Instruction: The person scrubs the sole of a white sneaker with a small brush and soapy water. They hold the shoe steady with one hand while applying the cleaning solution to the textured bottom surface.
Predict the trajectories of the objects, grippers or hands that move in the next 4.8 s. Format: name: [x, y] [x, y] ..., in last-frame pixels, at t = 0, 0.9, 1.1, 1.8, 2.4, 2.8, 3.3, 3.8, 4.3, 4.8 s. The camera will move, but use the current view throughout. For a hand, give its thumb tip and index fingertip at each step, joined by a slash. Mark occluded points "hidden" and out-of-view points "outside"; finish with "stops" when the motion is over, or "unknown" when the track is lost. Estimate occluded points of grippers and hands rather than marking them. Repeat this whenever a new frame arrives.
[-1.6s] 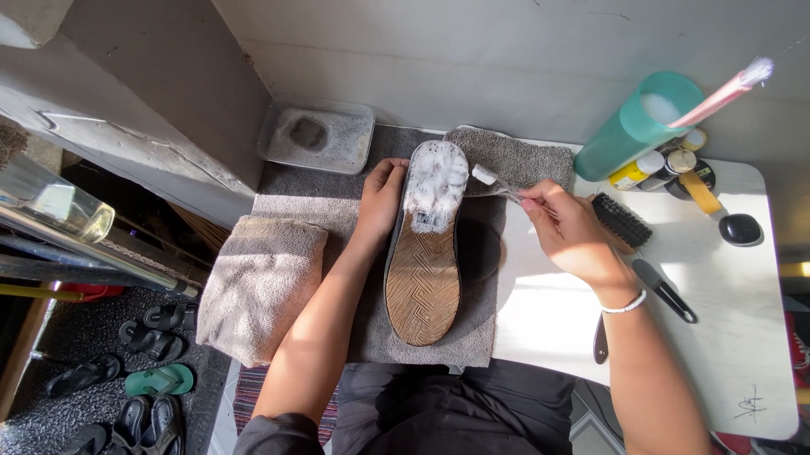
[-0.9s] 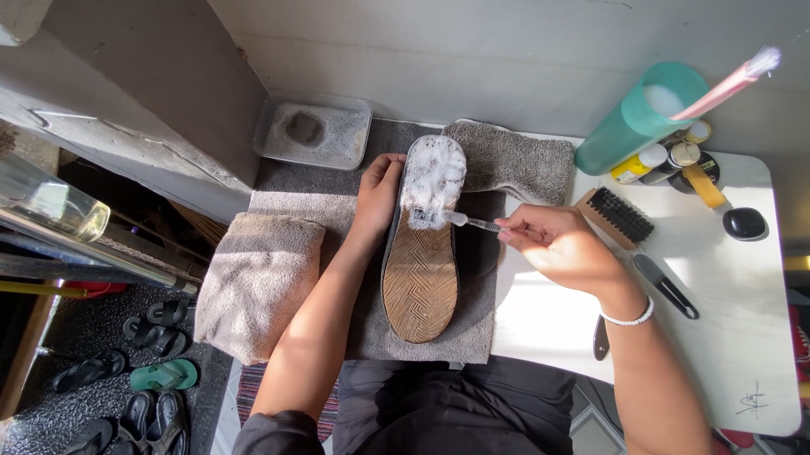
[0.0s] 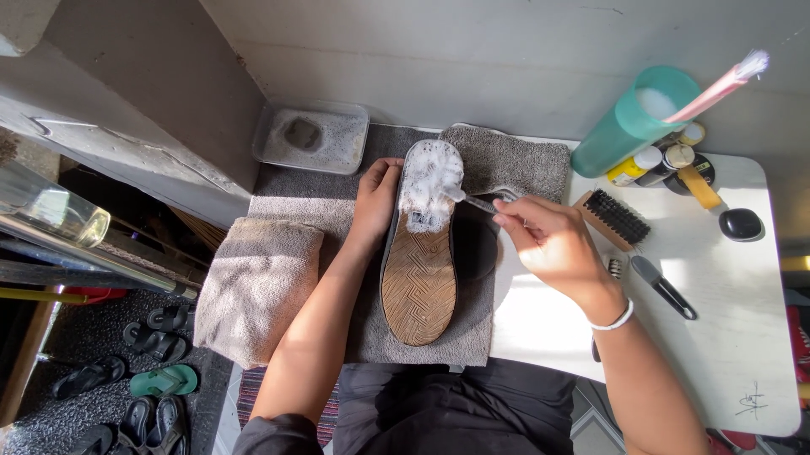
small clear-handled toothbrush: [478, 203] [464, 225] [477, 208] [476, 204] [457, 212] [449, 223] [450, 224] [467, 219] [475, 220] [482, 213]
right hand: [498, 217]/[494, 223] [489, 229]/[486, 235] [496, 225]/[492, 228] [493, 221]/[489, 220] [469, 222]/[466, 228] [463, 229]/[459, 235] [466, 226]/[464, 234] [489, 232]/[486, 235] [501, 227]/[496, 228] [506, 227]/[502, 230]

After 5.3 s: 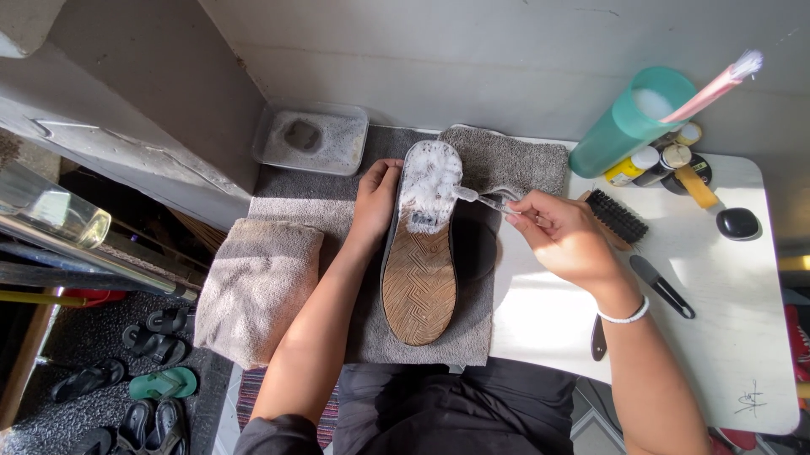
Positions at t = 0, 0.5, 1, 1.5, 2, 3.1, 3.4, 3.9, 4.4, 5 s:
small clear-handled toothbrush: [492, 202] [474, 224] [461, 193] [376, 156] [312, 127] [348, 94] [459, 170] [445, 207] [441, 218] [445, 206]
right hand: [512, 222]/[510, 224] [500, 232]/[493, 228] [474, 205]/[466, 193] [355, 117]/[342, 124] [329, 133]/[334, 130] [381, 97]/[364, 98] [478, 177]/[459, 164] [474, 210]/[462, 212] [470, 214]/[457, 215] [471, 210]/[455, 211]

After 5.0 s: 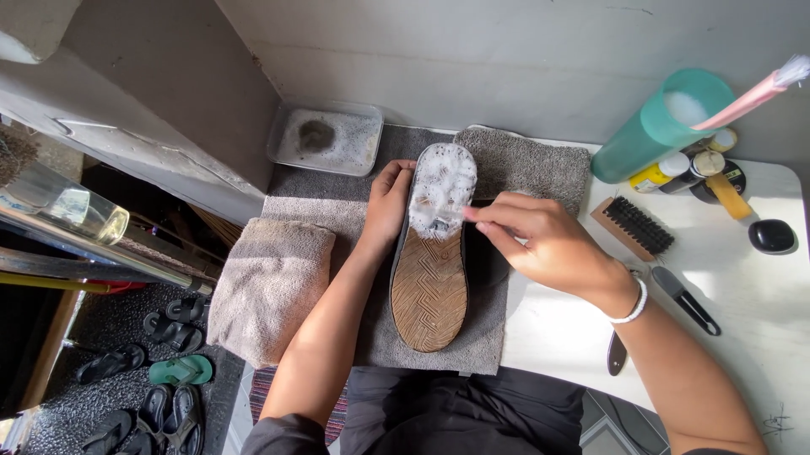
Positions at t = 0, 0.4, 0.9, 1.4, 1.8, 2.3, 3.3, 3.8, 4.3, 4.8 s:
small clear-handled toothbrush: [457, 215] [455, 206] [456, 211] [470, 192] [467, 207] [477, 195] [481, 207] [489, 200] stops
right hand: [484, 219]/[468, 220] [480, 216]/[465, 219] [487, 213]/[472, 214] [487, 211]/[473, 210] [491, 216]/[476, 213] [495, 214]/[481, 206] [512, 213]/[499, 207] [513, 223]/[500, 219] [516, 215]/[504, 209] [520, 209]/[505, 203]

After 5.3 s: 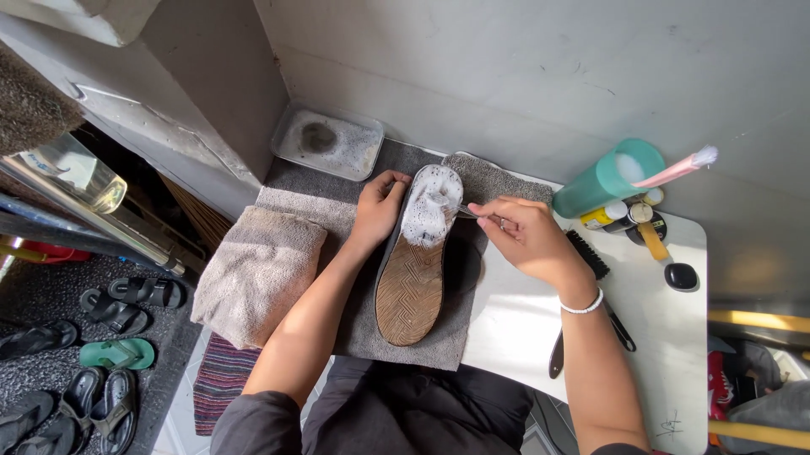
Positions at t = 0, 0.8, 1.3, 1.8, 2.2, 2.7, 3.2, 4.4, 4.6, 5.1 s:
small clear-handled toothbrush: [464, 210] [467, 211] [470, 211] [472, 210] [475, 210] [475, 215] [488, 210] [483, 219] [480, 224] [485, 219]
left hand: [403, 181]/[411, 182] [635, 438]/[575, 435] outside [514, 259]/[519, 281] [390, 155]/[400, 180] [401, 176]/[403, 190] [408, 183]/[416, 181] stops
right hand: [487, 218]/[477, 213] [486, 221]/[473, 213] [490, 221]/[475, 211] [495, 218]/[483, 218] [490, 227]/[481, 227] [499, 222]/[491, 220] [505, 227]/[495, 229] [506, 228]/[497, 227] [504, 234]/[496, 235] [505, 227]/[497, 227]

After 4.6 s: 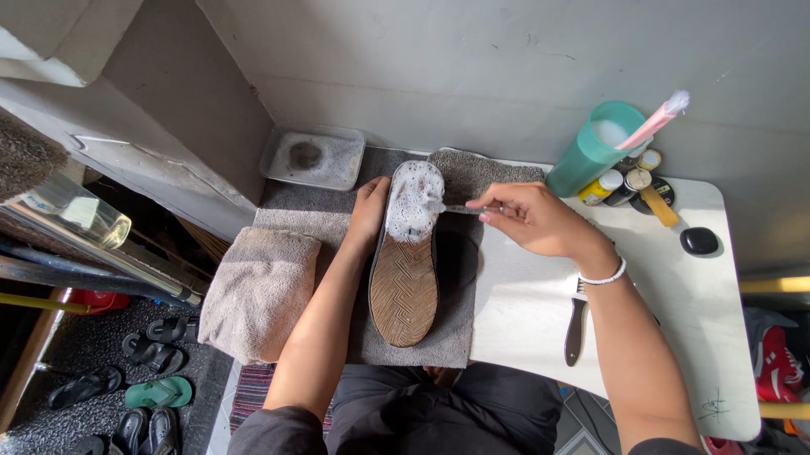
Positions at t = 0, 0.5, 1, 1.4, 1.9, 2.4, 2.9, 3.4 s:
small clear-handled toothbrush: [462, 209] [466, 203] [462, 217] [457, 198] [441, 203] [442, 198] [440, 194] [458, 187]
right hand: [487, 215]/[480, 217] [488, 208]/[480, 210] [485, 214]/[477, 214] [478, 202]/[471, 202] [462, 205]/[454, 208] [462, 203]/[454, 206] [457, 207]/[449, 210] [474, 204]/[464, 204]

